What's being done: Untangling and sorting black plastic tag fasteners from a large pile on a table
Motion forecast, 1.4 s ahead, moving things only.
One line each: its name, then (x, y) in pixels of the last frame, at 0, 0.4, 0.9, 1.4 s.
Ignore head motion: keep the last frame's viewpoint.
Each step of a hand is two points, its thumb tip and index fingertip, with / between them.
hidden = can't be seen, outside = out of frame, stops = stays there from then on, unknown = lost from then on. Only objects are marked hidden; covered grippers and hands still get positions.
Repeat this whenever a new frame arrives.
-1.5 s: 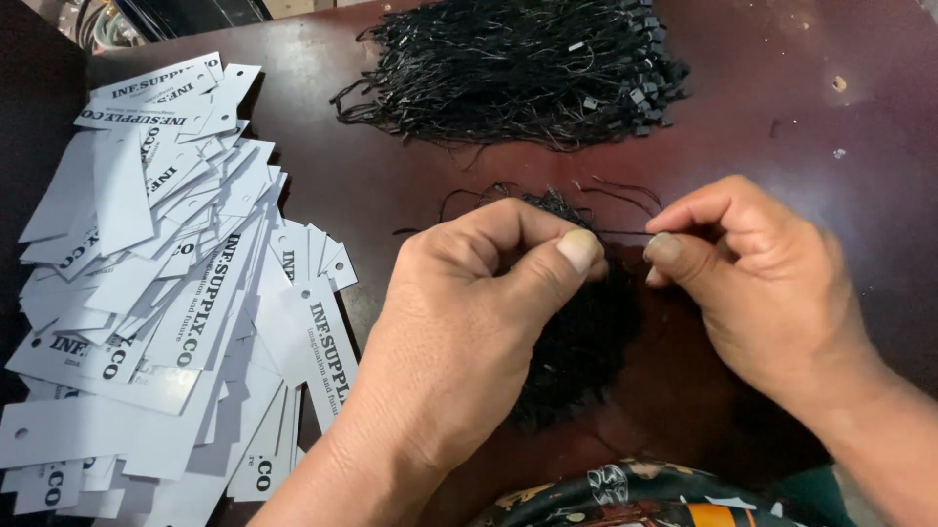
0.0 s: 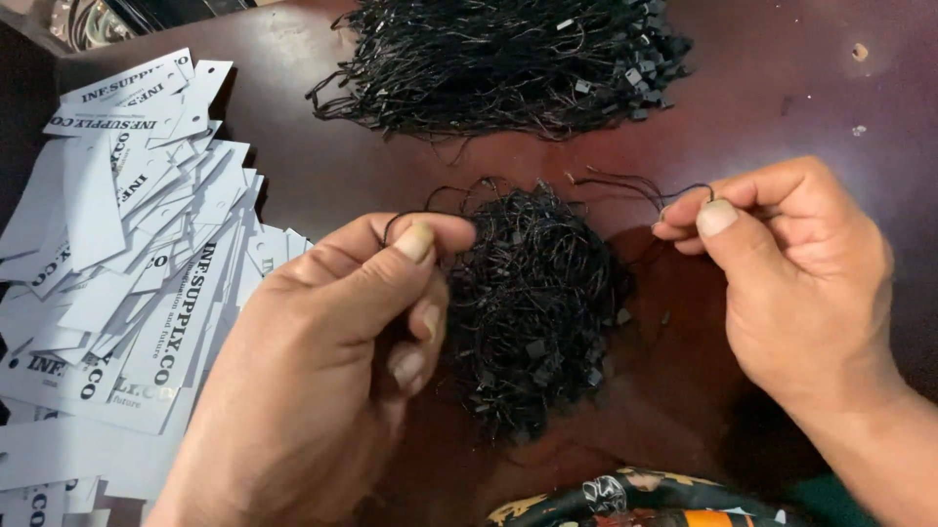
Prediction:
black string tag fastener: (550, 220) (523, 216) (507, 121) (517, 42)
left hand: (423, 234)/(465, 237) (325, 211)/(400, 213) (327, 129)/(345, 155) (363, 64)/(370, 84)
right hand: (710, 204)/(714, 210) (703, 205)/(709, 209) (700, 111)/(714, 104) (688, 4)/(696, 11)

